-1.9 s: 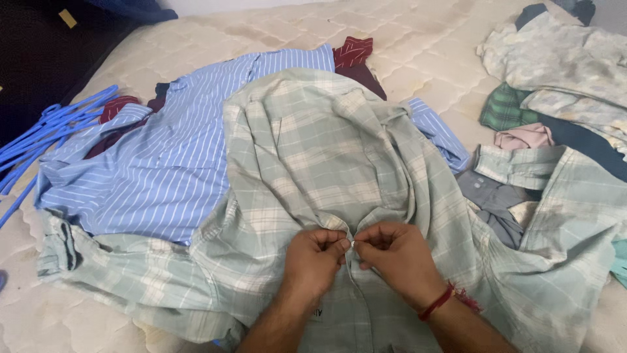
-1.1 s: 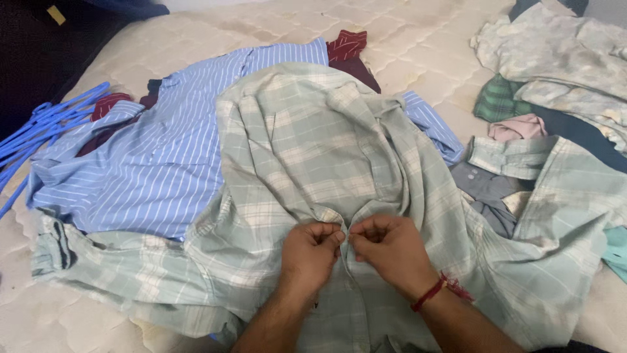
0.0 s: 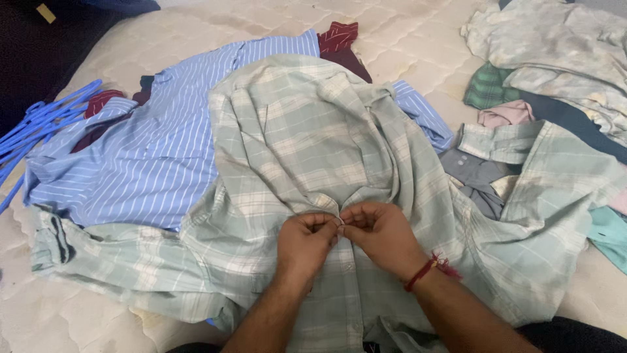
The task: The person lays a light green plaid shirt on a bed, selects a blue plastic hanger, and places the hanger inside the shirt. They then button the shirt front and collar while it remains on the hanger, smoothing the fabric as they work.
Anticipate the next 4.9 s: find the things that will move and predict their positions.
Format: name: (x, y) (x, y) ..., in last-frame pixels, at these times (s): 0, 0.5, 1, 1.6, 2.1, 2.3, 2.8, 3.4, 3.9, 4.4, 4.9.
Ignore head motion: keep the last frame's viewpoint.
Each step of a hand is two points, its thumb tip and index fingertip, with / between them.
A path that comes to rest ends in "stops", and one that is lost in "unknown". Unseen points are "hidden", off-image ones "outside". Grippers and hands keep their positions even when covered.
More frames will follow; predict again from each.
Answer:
light green plaid shirt: (328, 196) (329, 195) (328, 194) (336, 189) (330, 189) (333, 187) (332, 188) (327, 185) (327, 183) (335, 202) (335, 218)
left hand: (337, 224)/(340, 225) (335, 222)/(339, 223) (332, 216)/(331, 225) (328, 199)/(317, 183) (328, 199)/(302, 207) (319, 200)/(304, 203) (309, 180)/(307, 189) (313, 183)/(314, 189) (309, 178)/(312, 184) (341, 237)/(340, 228) (361, 316)/(335, 300)
right hand: (341, 228)/(338, 218) (344, 224)/(338, 224) (358, 208)/(364, 195) (365, 200)/(374, 176) (343, 208)/(358, 199) (351, 202)/(355, 201) (364, 187)/(372, 171) (355, 174)/(360, 168) (353, 172)/(363, 152) (362, 247)/(364, 240) (390, 301)/(386, 286)

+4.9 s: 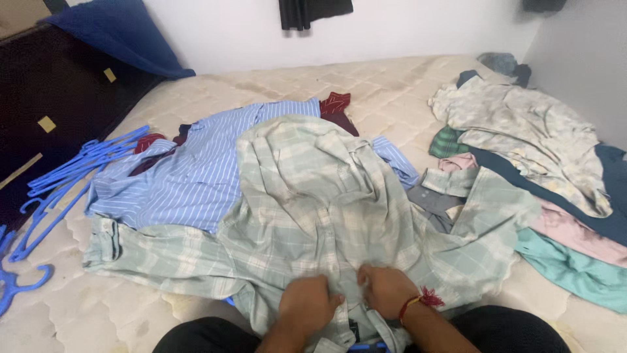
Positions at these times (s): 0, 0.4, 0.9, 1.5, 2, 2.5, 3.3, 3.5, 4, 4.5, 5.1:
light green plaid shirt: (325, 226) (329, 220) (319, 222) (324, 213) (326, 206) (326, 210) (323, 206) (320, 204) stops
left hand: (342, 299)/(322, 290) (338, 307)/(320, 310) (331, 271)/(325, 273) (320, 215)/(307, 212) (321, 211)/(317, 217) (323, 213)/(319, 223) stops
right hand: (367, 293)/(364, 283) (371, 307)/(372, 307) (351, 257)/(353, 254) (338, 224)/(343, 215) (349, 236)/(352, 230) (357, 238)/(354, 231) (347, 222)/(350, 222) (338, 218)/(333, 201) (334, 211)/(334, 203) (334, 217)/(332, 214) (334, 211)/(333, 207)

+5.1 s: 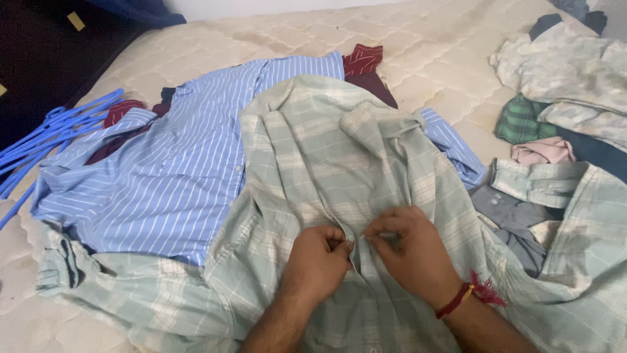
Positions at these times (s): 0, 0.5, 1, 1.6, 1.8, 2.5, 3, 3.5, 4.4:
left hand: (351, 243)/(349, 253) (350, 243)/(350, 250) (352, 249)/(348, 251) (356, 251)/(354, 249) (356, 250)/(354, 247) (355, 244)/(356, 245) (347, 245)/(342, 241) (358, 217)/(331, 202) (356, 222)/(332, 219)
right hand: (370, 237)/(369, 231) (370, 247)/(369, 240) (362, 243)/(364, 229) (365, 241)/(369, 219) (362, 240)/(369, 223) (365, 241)/(372, 226) (368, 244)/(370, 233) (373, 233)/(375, 219) (367, 231)/(364, 219)

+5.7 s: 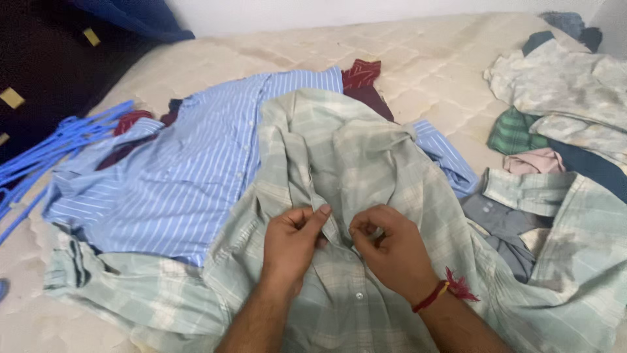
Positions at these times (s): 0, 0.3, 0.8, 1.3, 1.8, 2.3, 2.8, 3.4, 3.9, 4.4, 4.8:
light green plaid shirt: (345, 226) (347, 221) (351, 214) stops
left hand: (328, 209)/(326, 225) (342, 216)/(331, 225) (350, 227)/(348, 228) (348, 228)/(344, 226) (354, 234)/(354, 220) (358, 235)/(359, 220) (357, 230)/(358, 226) (335, 218)/(335, 227) (345, 251)/(336, 254) (364, 232)/(335, 216) (344, 228)/(335, 209)
right hand: (353, 230)/(353, 226) (359, 231)/(356, 229) (363, 227)/(359, 224) (359, 231)/(355, 226) (364, 231)/(361, 226) (365, 228)/(363, 224) (364, 228)/(362, 227) (347, 253)/(351, 238) (358, 237)/(363, 215) (362, 237)/(362, 222) (375, 230)/(378, 214)

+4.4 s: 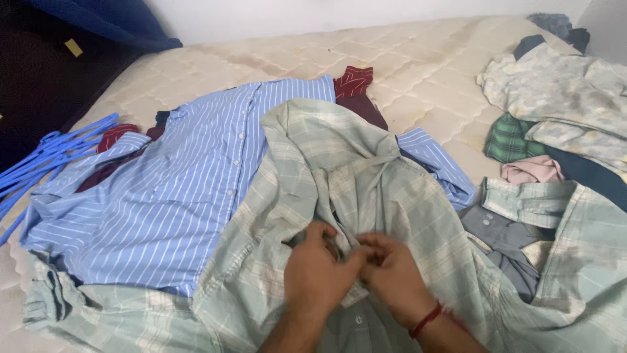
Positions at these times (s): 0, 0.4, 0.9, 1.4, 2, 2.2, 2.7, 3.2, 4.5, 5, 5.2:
left hand: (363, 255)/(332, 239) (342, 253)/(332, 232) (338, 241)/(334, 239) (330, 241)/(326, 237) (345, 257)/(355, 251) (345, 257)/(353, 246) (348, 255)/(350, 241) (350, 255)/(355, 241) (352, 247)/(349, 252) (339, 241)/(336, 247) (347, 254)/(335, 260)
right hand: (361, 259)/(360, 243) (374, 252)/(376, 233) (366, 254)/(355, 241) (376, 239)/(375, 232) (361, 265)/(357, 260) (365, 254)/(359, 253) (363, 255)/(364, 252) (364, 251)/(367, 248) (360, 245)/(366, 234) (347, 263)/(350, 243) (364, 259)/(357, 227)

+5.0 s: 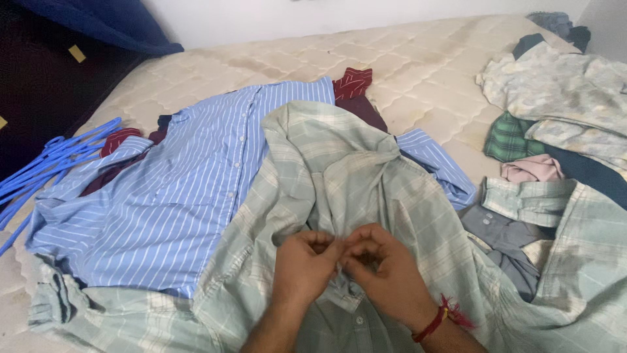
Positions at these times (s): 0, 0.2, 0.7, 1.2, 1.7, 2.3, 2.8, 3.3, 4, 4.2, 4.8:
light green plaid shirt: (349, 233) (347, 238) (342, 251) (351, 279) (366, 326) (352, 278) (359, 277) (348, 264) (338, 263) (342, 258) (350, 252)
left hand: (340, 240)/(337, 246) (347, 253)/(335, 259) (241, 224)/(233, 224) (177, 280)/(177, 289) (227, 302)/(232, 277) (267, 235)/(263, 229) (242, 227)/(216, 192) (319, 309)/(303, 257) (273, 264)/(270, 244) (208, 215)/(206, 211) (245, 259)/(247, 225)
right hand: (347, 261)/(350, 242) (365, 257)/(357, 226) (403, 232)/(441, 198) (511, 247)/(520, 240) (466, 269)/(471, 242) (441, 220)/(437, 206) (417, 230)/(431, 187) (372, 256)/(379, 233) (375, 214)/(369, 181) (401, 265)/(400, 228) (419, 194)/(444, 170)

